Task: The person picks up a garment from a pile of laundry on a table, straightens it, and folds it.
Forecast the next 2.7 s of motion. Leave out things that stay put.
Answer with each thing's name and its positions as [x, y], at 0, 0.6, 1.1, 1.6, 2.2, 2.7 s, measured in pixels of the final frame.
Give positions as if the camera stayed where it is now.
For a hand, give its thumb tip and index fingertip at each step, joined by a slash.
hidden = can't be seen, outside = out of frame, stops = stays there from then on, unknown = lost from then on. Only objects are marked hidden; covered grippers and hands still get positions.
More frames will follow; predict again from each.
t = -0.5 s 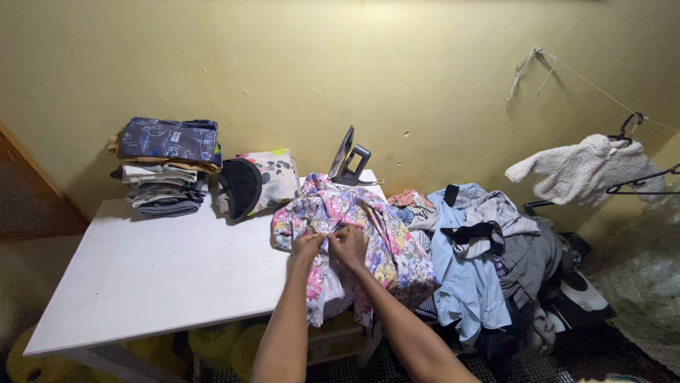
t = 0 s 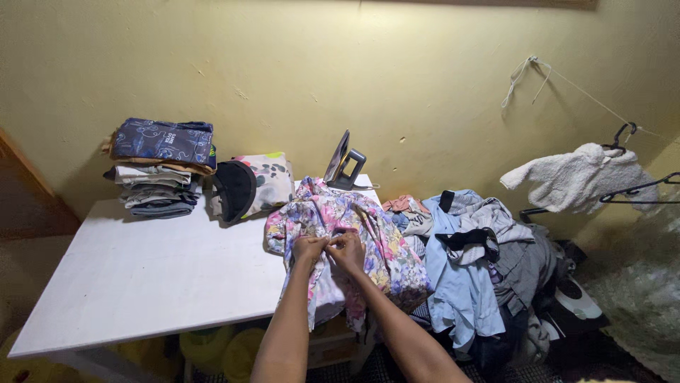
left hand: [331, 237]/[327, 239] [320, 233]/[318, 240] [329, 241]/[328, 244] [333, 252]/[326, 251] stops
right hand: [327, 246]/[334, 243] [331, 245]/[337, 247] [333, 246]/[339, 244] [347, 248]/[348, 246] [347, 246]/[350, 245] [346, 253]/[350, 251]

